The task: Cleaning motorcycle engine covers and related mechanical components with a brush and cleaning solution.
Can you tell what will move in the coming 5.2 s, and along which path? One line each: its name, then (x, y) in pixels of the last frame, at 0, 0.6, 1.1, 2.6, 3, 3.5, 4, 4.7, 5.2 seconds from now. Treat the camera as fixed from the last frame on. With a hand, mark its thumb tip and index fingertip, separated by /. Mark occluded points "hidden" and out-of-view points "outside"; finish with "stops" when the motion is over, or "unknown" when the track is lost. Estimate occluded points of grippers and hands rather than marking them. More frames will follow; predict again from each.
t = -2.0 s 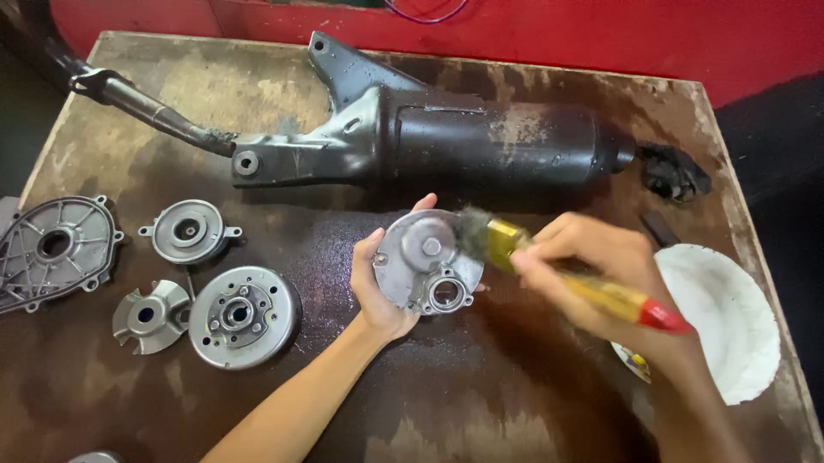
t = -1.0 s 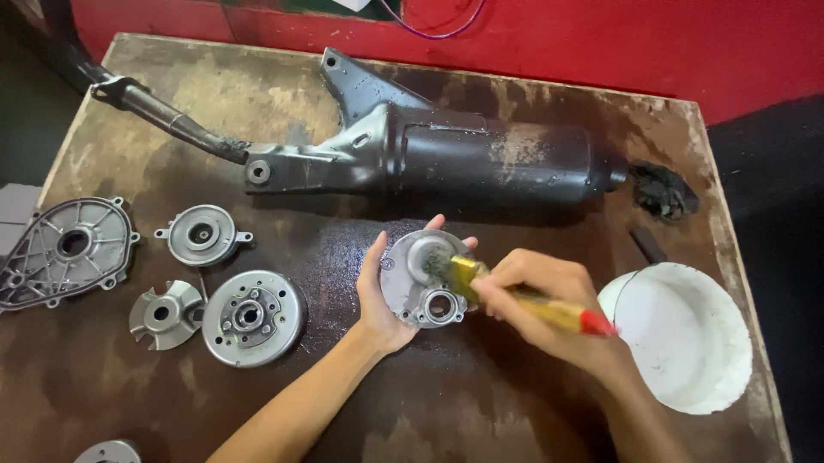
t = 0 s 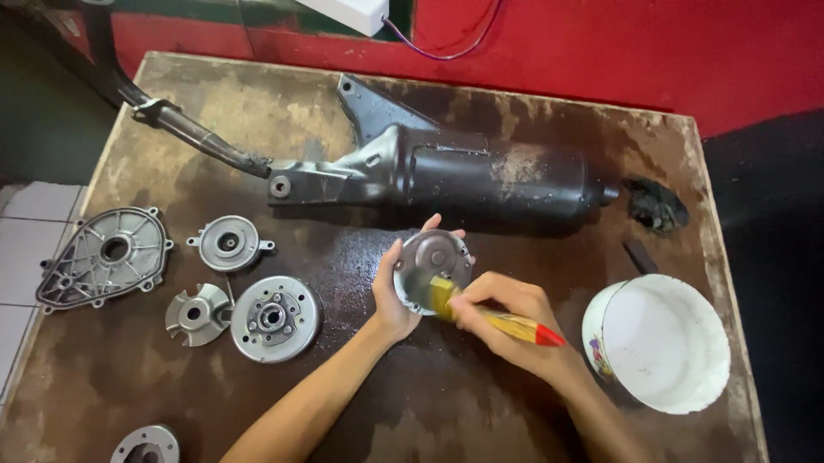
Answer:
yellow paintbrush with red tip: (487, 315) (491, 314) (486, 321) (500, 316) (494, 311) (505, 317) (501, 326) (502, 312) (503, 308)
round domed silver engine cover: (433, 271) (433, 274) (432, 277) (437, 278) (432, 275) (442, 285) (441, 286) (434, 284) (432, 282)
left hand: (397, 239)/(441, 217) (401, 244)/(445, 221) (399, 246)/(442, 223) (407, 250)/(450, 226) (402, 248)/(440, 223) (411, 252)/(457, 236) (414, 258)/(456, 236) (406, 257)/(448, 232) (400, 256)/(443, 230)
right hand: (458, 306)/(462, 306) (465, 309)/(468, 308) (457, 317)/(463, 312) (468, 304)/(473, 304) (455, 289)/(476, 271) (459, 299)/(466, 285) (455, 314)/(462, 294) (470, 285)/(482, 267) (469, 285)/(481, 270)

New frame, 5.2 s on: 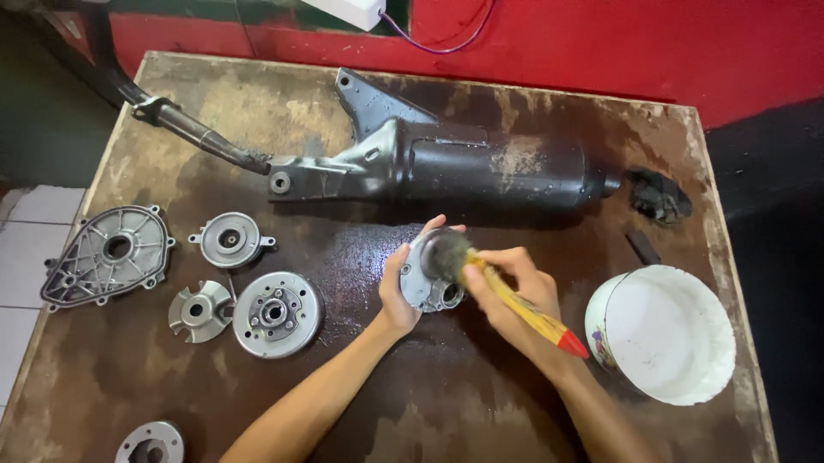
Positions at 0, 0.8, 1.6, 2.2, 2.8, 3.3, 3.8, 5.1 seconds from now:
yellow paintbrush with red tip: (503, 295) (501, 305) (489, 312) (503, 302) (505, 298) (507, 304) (498, 312) (496, 306)
right hand: (470, 272)/(482, 256) (455, 286)/(464, 269) (444, 305)/(448, 281) (459, 283)/(470, 264) (470, 273)/(481, 255) (464, 283)/(469, 265) (456, 302)/(459, 281) (463, 282)/(477, 260)

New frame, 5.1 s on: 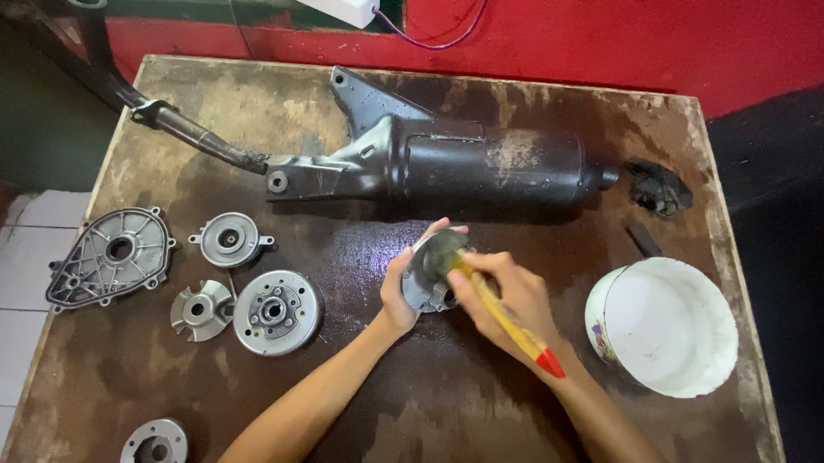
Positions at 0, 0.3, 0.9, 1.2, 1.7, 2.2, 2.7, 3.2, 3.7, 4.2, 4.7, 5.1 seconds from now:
yellow paintbrush with red tip: (489, 302) (492, 304) (480, 306) (489, 301) (496, 295) (493, 282) (562, 209) (599, 237) (465, 295) (510, 282) (507, 294) (493, 322)
round domed silver engine cover: (435, 271) (432, 271) (431, 263) (432, 263) (431, 267) (428, 265) (302, 273) (323, 269) (411, 257) (435, 286) (433, 278) (434, 273)
left hand: (404, 247)/(449, 220) (400, 247)/(444, 220) (395, 240)/(440, 212) (398, 239)/(440, 214) (399, 244)/(441, 215) (395, 248)/(434, 214) (245, 271)/(278, 216) (269, 262)/(305, 217) (379, 240)/(419, 208) (409, 264)/(444, 239) (405, 252)/(441, 226) (400, 250)/(441, 225)
right hand: (456, 279)/(469, 257) (454, 284)/(463, 263) (439, 294)/(443, 272) (445, 289)/(450, 269) (454, 280)/(461, 260) (458, 258)/(468, 242) (511, 195)/(518, 192) (547, 204)/(553, 199) (426, 274)/(428, 256) (472, 251)/(479, 238) (473, 263)/(480, 248) (452, 311)/(454, 292)

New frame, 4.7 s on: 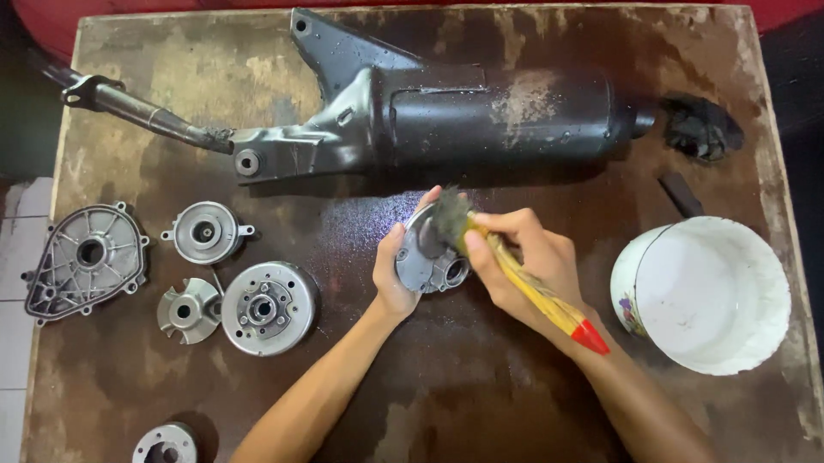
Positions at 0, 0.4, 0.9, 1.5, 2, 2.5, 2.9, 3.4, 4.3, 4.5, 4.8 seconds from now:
yellow paintbrush with red tip: (512, 270) (498, 300) (499, 300) (489, 302) (495, 282) (492, 288) (487, 301) (505, 282) (504, 288) (504, 280) (513, 285)
left hand: (396, 224)/(438, 190) (390, 223)/(437, 189) (392, 225)/(438, 192) (389, 221)/(437, 187) (394, 230)/(442, 194) (385, 223)/(431, 187) (381, 224)/(425, 186) (376, 240)/(417, 188) (385, 236)/(433, 190) (389, 238)/(439, 192) (397, 240)/(444, 197)
right hand: (472, 236)/(480, 217) (452, 289)/(453, 268) (447, 289)/(445, 266) (437, 298)/(438, 265) (453, 265)/(468, 231) (447, 267)/(454, 241) (440, 295)/(442, 276) (458, 267)/(462, 245) (456, 273)/(456, 245) (458, 263)/(465, 235) (461, 269)/(463, 245)

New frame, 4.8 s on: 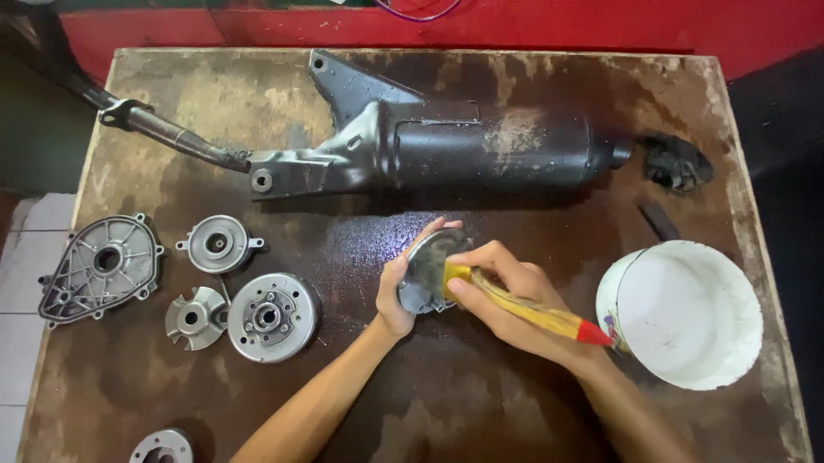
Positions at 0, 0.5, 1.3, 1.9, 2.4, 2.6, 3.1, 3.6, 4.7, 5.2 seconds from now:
yellow paintbrush with red tip: (505, 298) (482, 308) (494, 298) (523, 274) (521, 283) (525, 278) (526, 274) (504, 302) (233, 334) (179, 345)
round domed silver engine cover: (430, 271) (424, 266) (422, 263) (416, 256) (416, 256) (415, 259) (413, 258) (412, 249) (224, 277) (140, 386)
left hand: (398, 258)/(442, 221) (391, 248)/(433, 215) (384, 248)/(430, 211) (372, 243)/(413, 199) (372, 231)/(409, 192) (371, 237)/(409, 200) (368, 235)/(407, 197) (370, 232)/(407, 192) (156, 256)/(188, 244) (101, 275)/(56, 246)
right hand: (457, 283)/(459, 261) (441, 295)/(443, 264) (450, 287)/(451, 268) (479, 257)/(478, 240) (478, 266)/(481, 248) (478, 269)/(476, 251) (477, 262)/(472, 249) (463, 284)/(458, 266) (192, 328)/(193, 319) (128, 347)/(136, 336)

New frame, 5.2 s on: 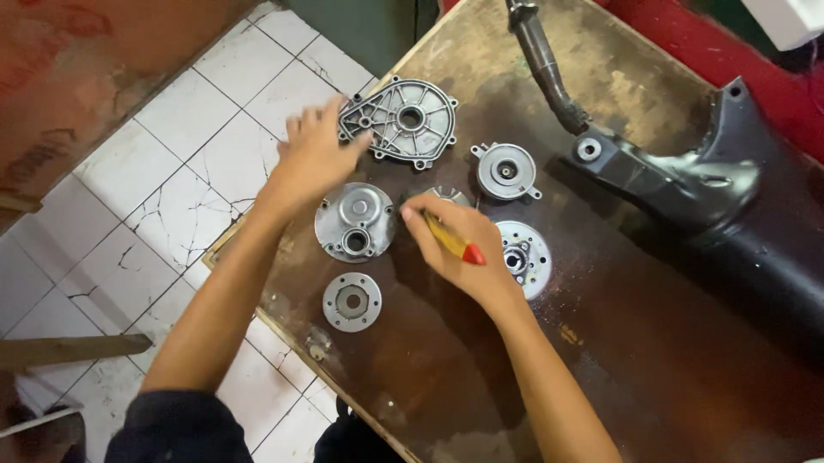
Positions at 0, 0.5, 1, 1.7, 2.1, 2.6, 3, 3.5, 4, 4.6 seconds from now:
yellow paintbrush with red tip: (440, 235) (406, 205) (391, 203) (788, 345) outside outside (766, 369) (739, 393) (786, 388) (822, 351)
ribbed teardrop-shaped gearbox cover: (400, 121) (362, 135) (340, 150) (543, 166) (668, 246) (707, 263) (673, 281) (685, 293) (683, 298) (681, 275)
left hand: (371, 142)/(345, 101) (366, 160)/(318, 106) (348, 182)/(296, 137) (499, 157)/(533, 146) (629, 200)/(709, 217) (674, 213)/(757, 243) (647, 235)/(695, 256) (657, 248)/(698, 272) (658, 253)/(702, 276) (634, 229)/(706, 252)
right hand: (407, 214)/(409, 209) (379, 187)/(380, 187) (370, 186)/(373, 184) (734, 283)/(780, 259) outside outside (728, 327)/(731, 324) (735, 357)/(741, 357) (778, 357)/(790, 356) (805, 306)/(807, 304)

